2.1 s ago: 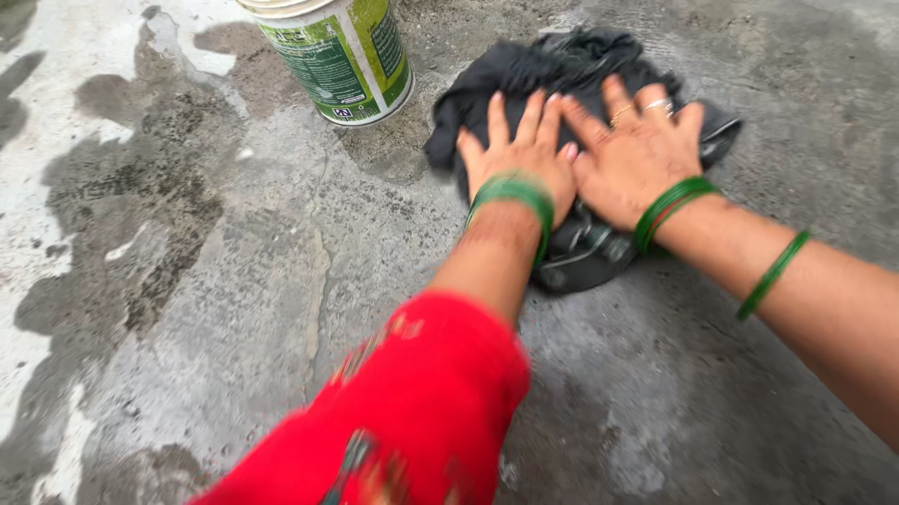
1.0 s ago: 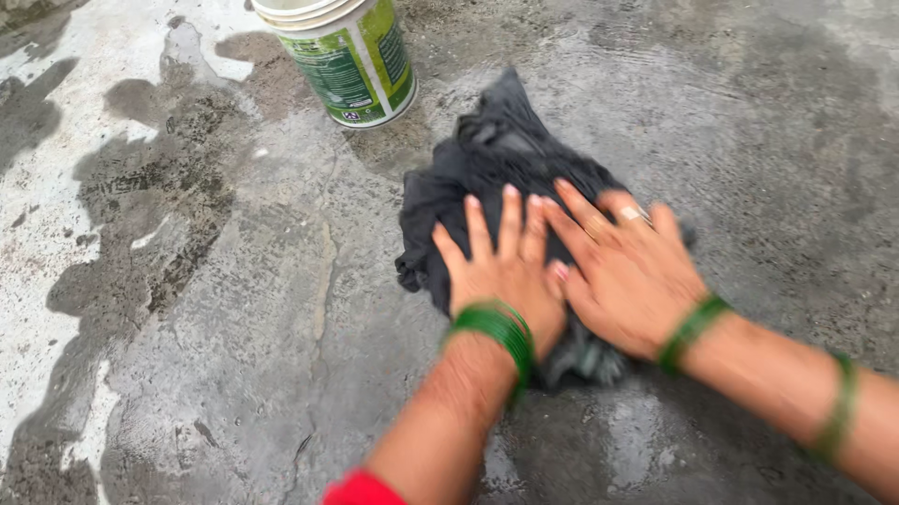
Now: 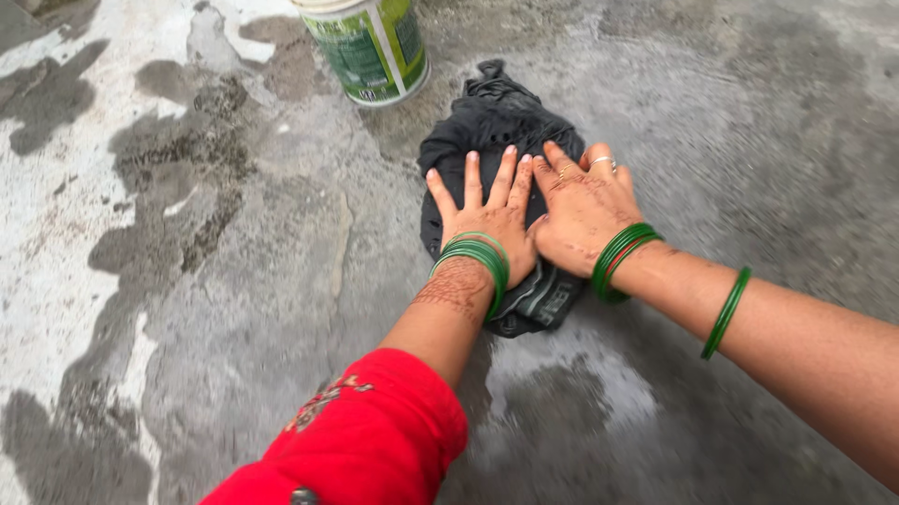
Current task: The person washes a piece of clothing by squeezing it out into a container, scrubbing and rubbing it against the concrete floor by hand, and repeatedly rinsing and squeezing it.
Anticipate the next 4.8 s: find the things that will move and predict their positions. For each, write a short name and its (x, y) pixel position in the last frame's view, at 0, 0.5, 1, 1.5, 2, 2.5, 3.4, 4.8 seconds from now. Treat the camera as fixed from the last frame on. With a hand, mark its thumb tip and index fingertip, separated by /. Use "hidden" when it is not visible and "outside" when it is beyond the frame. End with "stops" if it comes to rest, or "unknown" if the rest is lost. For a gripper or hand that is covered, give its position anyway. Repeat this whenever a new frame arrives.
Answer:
dark gray wet garment: (506, 196) (607, 302) (589, 287) (601, 117) (516, 234) (517, 203) (508, 177) (433, 374)
left hand: (538, 221)/(522, 160) (677, 327)/(635, 244) (661, 324)/(632, 237) (652, 129)/(634, 73) (551, 256)/(518, 182) (536, 191)/(526, 139) (523, 174)/(512, 125) (492, 423)/(495, 323)
right hand: (540, 229)/(537, 161) (683, 343)/(661, 249) (673, 341)/(655, 265) (639, 138)/(645, 77) (565, 268)/(545, 196) (546, 201)/(546, 136) (531, 191)/(530, 133) (479, 443)/(500, 348)

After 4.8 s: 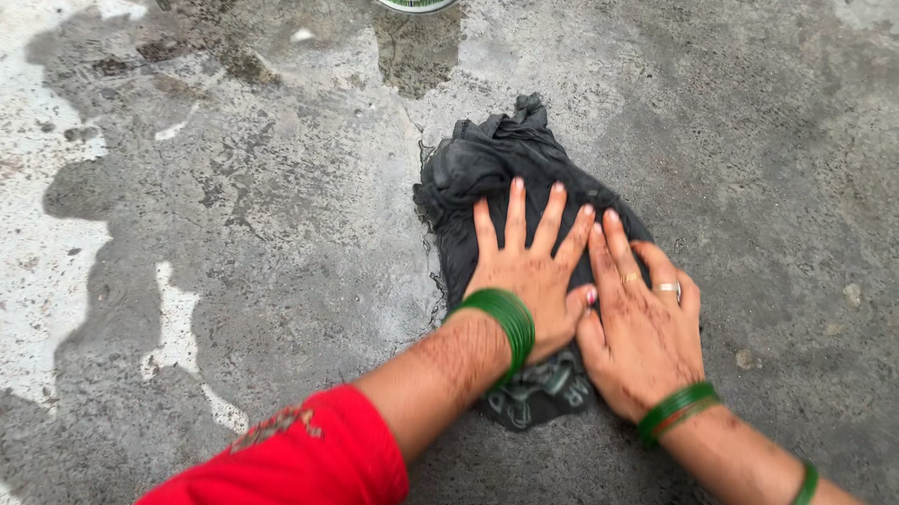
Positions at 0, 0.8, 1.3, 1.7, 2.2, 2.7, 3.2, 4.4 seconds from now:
dark gray wet garment: (531, 260) (491, 271) (381, 243) (413, 225) (338, 273) (342, 202) (319, 329) (299, 188)
left hand: (591, 294)/(585, 209) (533, 282)/(507, 197) (425, 281)/(389, 202) (452, 235)/(427, 152) (400, 302)/(347, 219) (370, 207)/(336, 127) (404, 351)/(341, 253) (162, 197)/(165, 181)
right hand: (587, 309)/(601, 227) (528, 297)/(528, 215) (428, 305)/(416, 224) (451, 245)/(444, 169) (395, 332)/(386, 246) (361, 214)/(366, 144) (391, 390)/(359, 292) (417, 153)/(394, 124)

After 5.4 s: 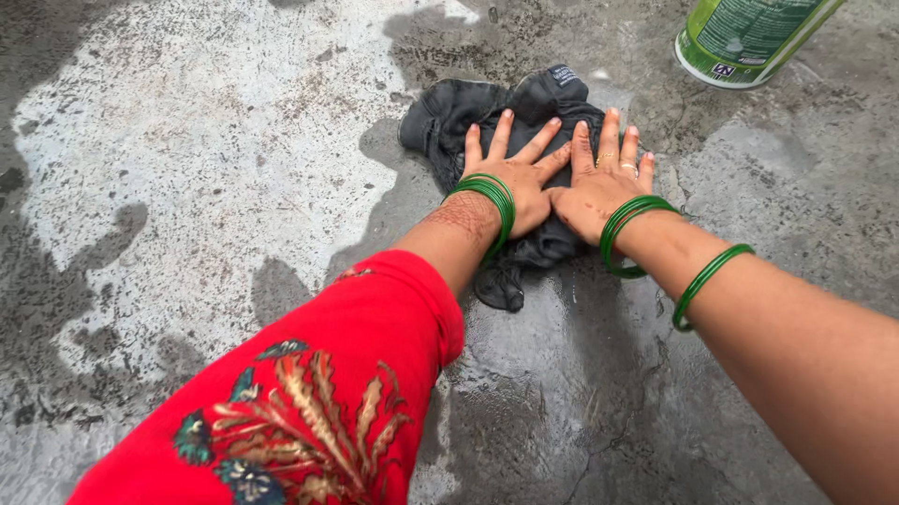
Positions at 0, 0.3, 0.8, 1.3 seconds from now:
dark gray wet garment: (520, 171) (499, 226) (507, 185) (462, 218)
left hand: (555, 192)/(572, 140) (523, 288)/(528, 213) (553, 203)/(576, 147) (504, 256)/(496, 181)
right hand: (551, 193)/(585, 124) (532, 294)/(543, 204) (497, 261)/(568, 173) (527, 329)/(524, 236)

